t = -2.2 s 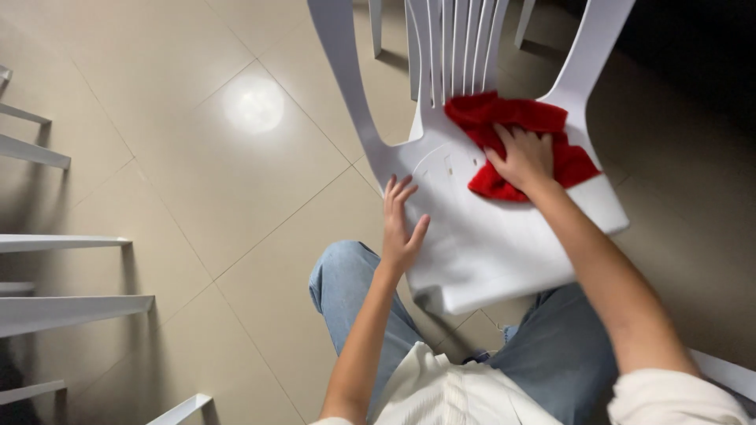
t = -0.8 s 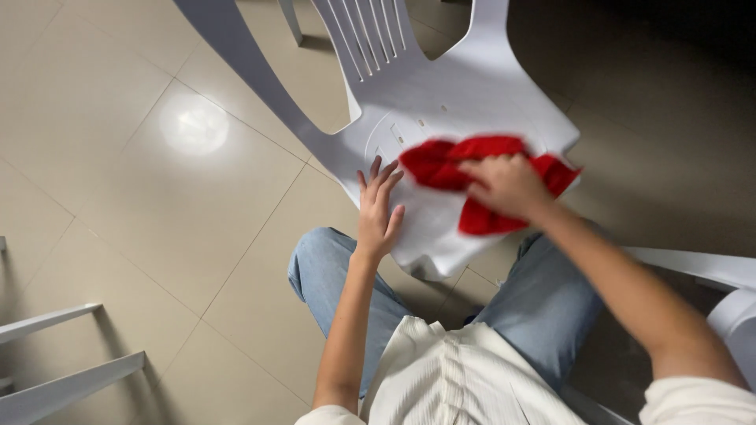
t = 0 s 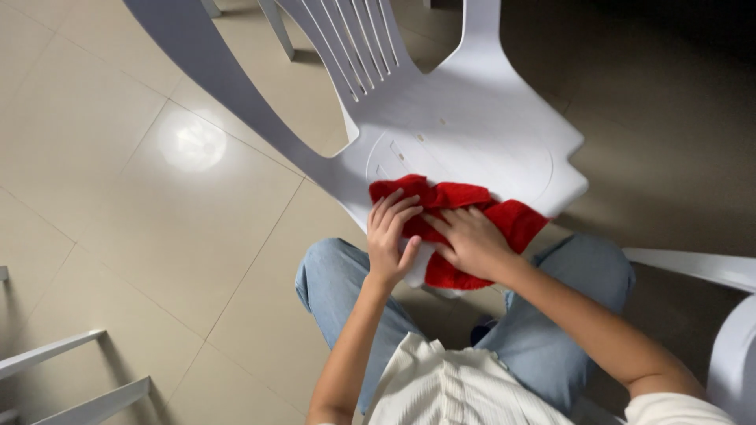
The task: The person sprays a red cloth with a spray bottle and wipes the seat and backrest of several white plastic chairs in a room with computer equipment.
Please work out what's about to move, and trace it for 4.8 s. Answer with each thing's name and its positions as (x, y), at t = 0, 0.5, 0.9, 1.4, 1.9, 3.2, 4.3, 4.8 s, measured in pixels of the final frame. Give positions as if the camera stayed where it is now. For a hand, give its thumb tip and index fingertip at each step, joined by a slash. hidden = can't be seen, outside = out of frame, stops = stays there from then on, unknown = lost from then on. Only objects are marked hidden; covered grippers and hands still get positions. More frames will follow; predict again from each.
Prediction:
red cloth: (458, 227) (477, 192) outside hidden hidden outside outside outside
white plastic chair: (425, 124) (419, 91) (714, 99) outside outside outside stops
left hand: (420, 233)/(416, 207) (488, 216)/(460, 175) outside unknown
right hand: (436, 245)/(430, 213) (471, 215)/(459, 196) outside unknown

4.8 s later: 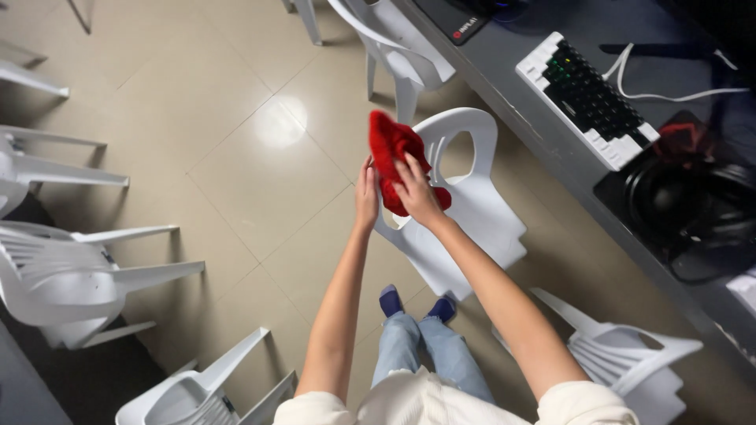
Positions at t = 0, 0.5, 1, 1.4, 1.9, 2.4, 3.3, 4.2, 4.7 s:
red cloth: (399, 163) (450, 134) (385, 146) (403, 136) (457, 118) (431, 138) (371, 172) (373, 162) (422, 136)
white plastic chair: (455, 207) (429, 219) (419, 216) (416, 229) (422, 234) (430, 238) (436, 226) (430, 237) (434, 223)
left hand: (372, 170)/(373, 158) (370, 190)/(363, 175) (363, 183)/(355, 163) (372, 184)/(361, 153) (380, 177)/(370, 150) (358, 206)/(356, 173) (358, 231)/(353, 195) (387, 215)/(368, 208) (402, 155)/(380, 140)
right hand: (395, 181)/(397, 157) (441, 136)/(444, 115) (388, 161)/(383, 141) (385, 145)/(389, 126) (441, 105)/(447, 94) (421, 137)/(417, 124) (363, 182)/(364, 171) (367, 179)/(363, 166) (395, 147)/(397, 135)

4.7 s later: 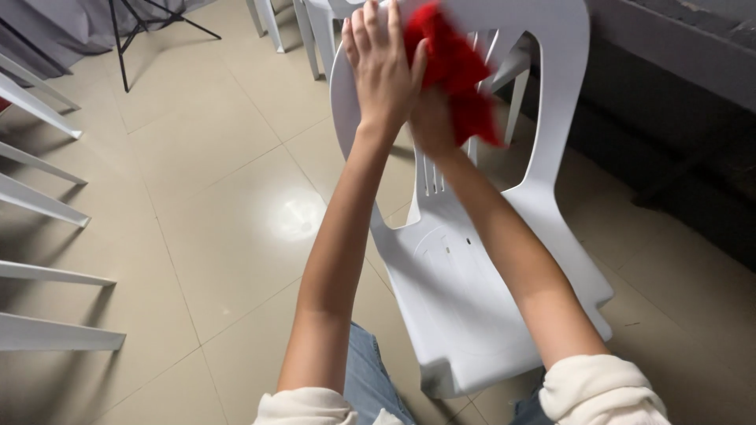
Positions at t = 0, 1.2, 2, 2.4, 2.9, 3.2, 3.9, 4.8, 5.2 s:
red cloth: (451, 73) (459, 90) (450, 169) (468, 228) (446, 249) (502, 281) (503, 311) (516, 308) (476, 254)
white plastic chair: (472, 201) (469, 194) (463, 192) (473, 201) (472, 219) (468, 228) (479, 239) (470, 247) (469, 248)
left hand: (421, 40)/outside (431, 46)/(395, 7) (428, 43)/(397, 5) (431, 48)/(404, 10) (430, 279)/(419, 246) (464, 320)/(457, 281) (457, 316)/(453, 287) (448, 307)/(441, 275) (447, 302)/(436, 271)
right hand: (411, 92)/(414, 77) (420, 106)/(441, 72) (437, 186)/(433, 160) (457, 257)/(444, 243) (421, 277)/(419, 264) (483, 315)/(473, 292) (466, 332)/(462, 314) (475, 343)/(470, 315) (433, 271)/(440, 248)

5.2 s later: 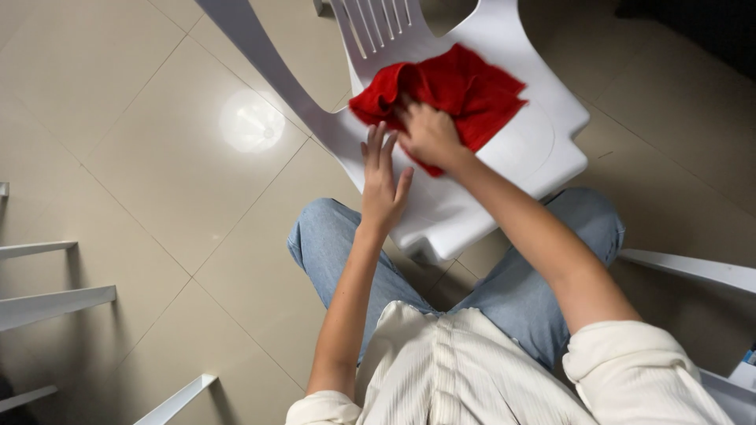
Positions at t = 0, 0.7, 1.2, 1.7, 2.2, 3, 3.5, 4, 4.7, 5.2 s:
red cloth: (439, 104) (537, 82) (533, 91) outside outside outside outside outside outside (423, 41)
white plastic chair: (425, 94) (430, 83) (410, 78) (415, 66) (412, 62) (420, 37) (428, 38) (444, 14) (440, 19) (446, 15)
left hand: (411, 165)/(394, 132) (455, 136)/(450, 106) (487, 1)/outside outside outside outside outside outside outside outside
right hand: (396, 136)/(399, 108) (503, 104)/(514, 72) (523, 98)/(518, 82) outside outside outside outside outside outside (415, 63)/(404, 44)

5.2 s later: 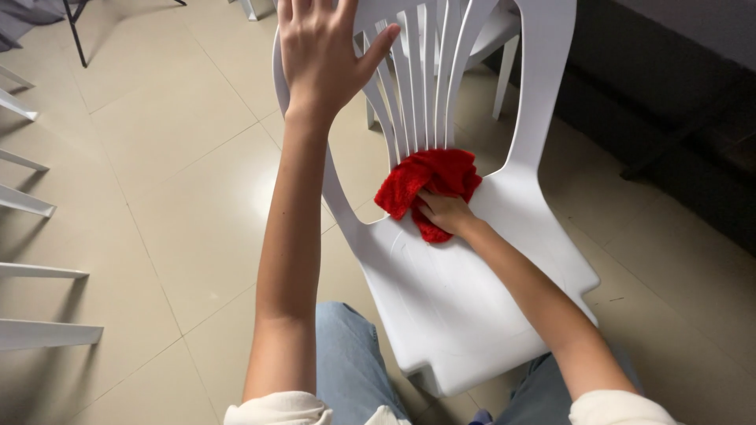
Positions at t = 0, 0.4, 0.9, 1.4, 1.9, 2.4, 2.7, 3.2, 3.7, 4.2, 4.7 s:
red cloth: (429, 189) (425, 43) outside (269, 22) (299, 90) (338, 3) outside outside outside outside outside
white plastic chair: (443, 189) (449, 201) (417, 183) (415, 177) (482, 248) (519, 277) stops
white plastic chair: (487, 33) (487, 33) (487, 33) (487, 33) (487, 33) (487, 33) (487, 33) outside outside outside outside
left hand: (396, 28)/outside (383, 7)/outside outside outside (254, 64)/(283, 88) outside/(342, 17) outside outside outside outside outside
right hand: (419, 206)/(412, 187) (393, 73)/(398, 44) (300, 38)/outside (272, 66)/(283, 55) (329, 44)/(332, 73) outside outside outside outside outside outside

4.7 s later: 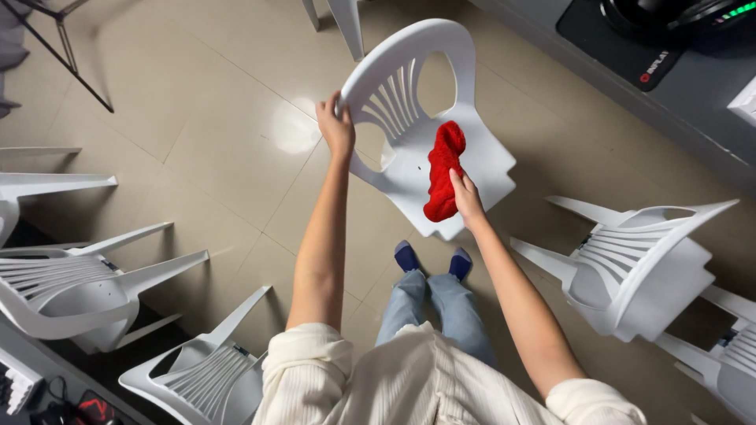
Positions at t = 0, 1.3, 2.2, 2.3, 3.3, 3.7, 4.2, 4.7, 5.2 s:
red cloth: (445, 170) (402, 180) (414, 164) (411, 159) (430, 213) (487, 151) (414, 183) (348, 113) (355, 124)
white plastic chair: (425, 130) (433, 148) (436, 171) (435, 171) (439, 172) (435, 172) (435, 172) (422, 160) (423, 156)
left hand: (346, 106)/(340, 93) (404, 194)/(387, 179) (401, 205)/(390, 189) (406, 208)/(396, 191) (436, 214)/(427, 196) (437, 214)/(430, 196) (390, 197)/(372, 187) (347, 179)/(338, 153) (342, 167)/(342, 143)
right hand: (454, 170)/(448, 165) (397, 195)/(389, 179) (401, 179)/(398, 163) (397, 171)/(394, 155) (420, 225)/(415, 206) (475, 166)/(474, 149) (402, 197)/(394, 181) (343, 134)/(340, 114) (346, 140)/(343, 120)

